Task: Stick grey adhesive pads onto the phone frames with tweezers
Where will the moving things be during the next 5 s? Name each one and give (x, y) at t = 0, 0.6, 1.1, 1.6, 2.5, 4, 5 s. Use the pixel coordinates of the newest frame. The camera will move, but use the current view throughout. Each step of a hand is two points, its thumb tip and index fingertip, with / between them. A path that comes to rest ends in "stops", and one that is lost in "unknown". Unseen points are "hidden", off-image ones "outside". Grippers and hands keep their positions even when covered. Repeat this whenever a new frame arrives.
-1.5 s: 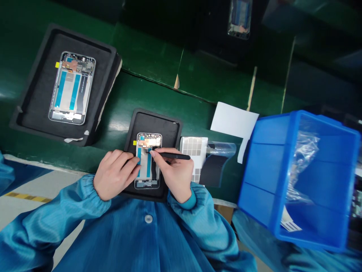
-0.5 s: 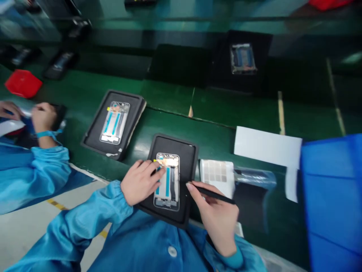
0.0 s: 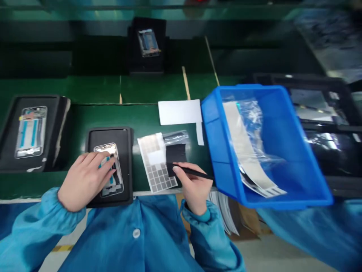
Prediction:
black tweezers: (191, 172) (218, 161) (215, 162) (218, 162) (120, 150) (130, 153) (173, 176)
black tray with phone frame: (109, 167) (109, 167) (109, 167) (109, 167) (109, 167) (112, 163) (55, 147)
left hand: (115, 169)/(119, 160) (183, 144)/(184, 140) (186, 148)/(179, 147) (184, 147)/(176, 147) (99, 165)/(98, 155) (101, 169)/(107, 155) (42, 143)/(25, 133)
right hand: (174, 166)/(177, 164) (202, 154)/(206, 153) (198, 154)/(202, 153) (199, 152)/(203, 153) (106, 151)/(110, 151) (116, 152)/(119, 149) (159, 173)/(164, 170)

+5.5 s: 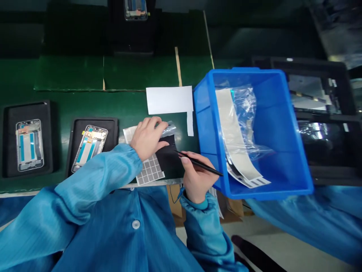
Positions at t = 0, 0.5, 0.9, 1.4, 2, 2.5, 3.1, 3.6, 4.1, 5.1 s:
black tweezers: (199, 163) (202, 149) (198, 148) (198, 145) (114, 136) (114, 135) (115, 138) (115, 139) (113, 140) (154, 154)
black tray with phone frame: (92, 147) (92, 147) (92, 147) (92, 147) (106, 157) (105, 156) (101, 155) stops
left hand: (165, 142)/(166, 127) (171, 137)/(168, 135) (170, 138)/(166, 137) (165, 136)/(162, 123) (82, 165)/(80, 160) (86, 170)/(82, 157) (93, 153)/(92, 143) (94, 154)/(93, 143) (96, 155)/(100, 141) (135, 158)/(136, 145)
right hand: (181, 156)/(186, 155) (183, 142)/(188, 141) (179, 141)/(184, 139) (177, 138)/(184, 138) (99, 137)/(104, 136) (100, 137)/(105, 137) (102, 138)/(105, 137) (103, 139)/(106, 138) (102, 140)/(106, 138) (141, 155)/(142, 152)

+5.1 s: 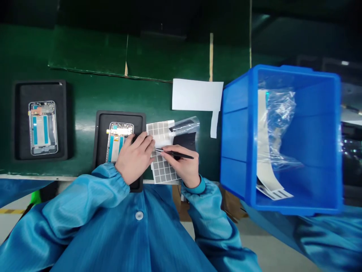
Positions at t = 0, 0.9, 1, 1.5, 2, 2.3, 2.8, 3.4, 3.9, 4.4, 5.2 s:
black tweezers: (176, 154) (189, 161) (189, 163) (156, 159) (139, 142) (138, 140) (137, 140) (137, 140) (144, 147) (155, 157) (159, 167)
black tray with phone frame: (119, 147) (119, 147) (119, 147) (119, 147) (119, 147) (119, 147) (119, 147) (119, 147) (119, 147) (119, 147) (25, 128)
small grey adhesive pad: (158, 153) (156, 155) (154, 159) (126, 159) (117, 141) (116, 139) (115, 139) hidden hidden hidden hidden
left hand: (154, 155)/(155, 141) (155, 164)/(156, 141) (155, 167)/(154, 146) (123, 155)/(125, 156) (120, 172)/(119, 166) (112, 158)/(111, 150) (112, 156)/(111, 148) (113, 153)/(114, 141) (113, 152)/(118, 139) (111, 158)/(116, 145) outside
right hand: (162, 153)/(163, 150) (166, 157)/(170, 155) (166, 161)/(170, 158) (137, 159)/(141, 156) (122, 140)/(128, 140) (121, 138)/(126, 138) (121, 138)/(125, 138) (121, 139)/(124, 138) (129, 144)/(134, 142) (140, 153)/(143, 150) (141, 170)/(143, 166)

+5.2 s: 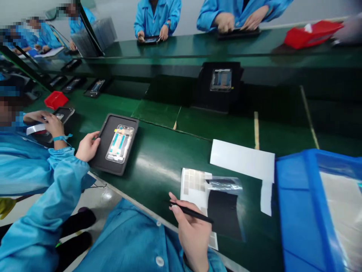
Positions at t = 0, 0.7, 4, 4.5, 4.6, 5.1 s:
black tweezers: (189, 212) (218, 207) hidden (218, 208) (230, 245) (286, 264)
stack of black trays with phone frames: (219, 85) (219, 85) (161, 124) (152, 163) stops
left hand: (101, 139)/(101, 133) (201, 121)/(201, 113) (148, 120)/(153, 122) (137, 160)/(130, 140) (161, 173)/(162, 144) (226, 195)/(238, 189)
right hand: (172, 205)/(175, 203) (202, 197)/(200, 195) (184, 114)/(185, 128) (210, 197)/(193, 195) (248, 224)/(216, 214) (259, 244)/(258, 240)

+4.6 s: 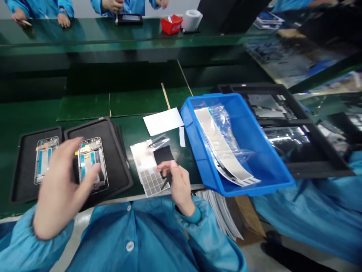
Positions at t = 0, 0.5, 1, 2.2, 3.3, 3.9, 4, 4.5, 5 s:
black tweezers: (167, 178) (192, 167) (205, 158) (199, 156) (99, 136) (100, 136) (99, 136) (100, 136) (139, 139)
left hand: (98, 161)/(86, 134) (162, 149)/(167, 141) (171, 147)/(172, 146) (170, 148)/(165, 148) (81, 160)/(83, 155) (81, 160)/(83, 153) (81, 160)/(82, 153) (82, 160)/(83, 151) (81, 164)/(87, 150)
right hand: (170, 158)/(157, 165) (180, 166)/(180, 164) (188, 154)/(192, 151) (182, 152)/(187, 150) (84, 142)/(91, 142) (87, 142)/(92, 142) (87, 142)/(92, 142) (87, 143)/(92, 142) (127, 138)/(132, 136)

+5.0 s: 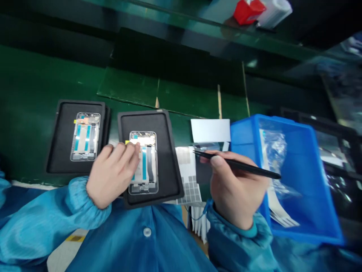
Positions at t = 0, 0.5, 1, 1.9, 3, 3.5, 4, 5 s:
black tweezers: (238, 165) (210, 187) (208, 187) (224, 194) (260, 232) (207, 206) (200, 189) (167, 144)
small grey adhesive pad: hidden hidden hidden (198, 182) (203, 228) (162, 204) (159, 191) (139, 149)
left hand: (132, 161)/(141, 146) (184, 205)/(187, 190) (179, 202)/(183, 187) (180, 212)/(186, 198) (190, 230)/(189, 214) (157, 200)/(158, 204) (148, 191)/(150, 182) (135, 167)/(133, 154)
right hand: (211, 154)/(217, 152) (195, 184)/(196, 181) (194, 184)/(194, 182) (204, 189)/(207, 186) (222, 225)/(230, 221) (180, 206)/(186, 200) (176, 187)/(180, 184) (148, 146)/(151, 146)

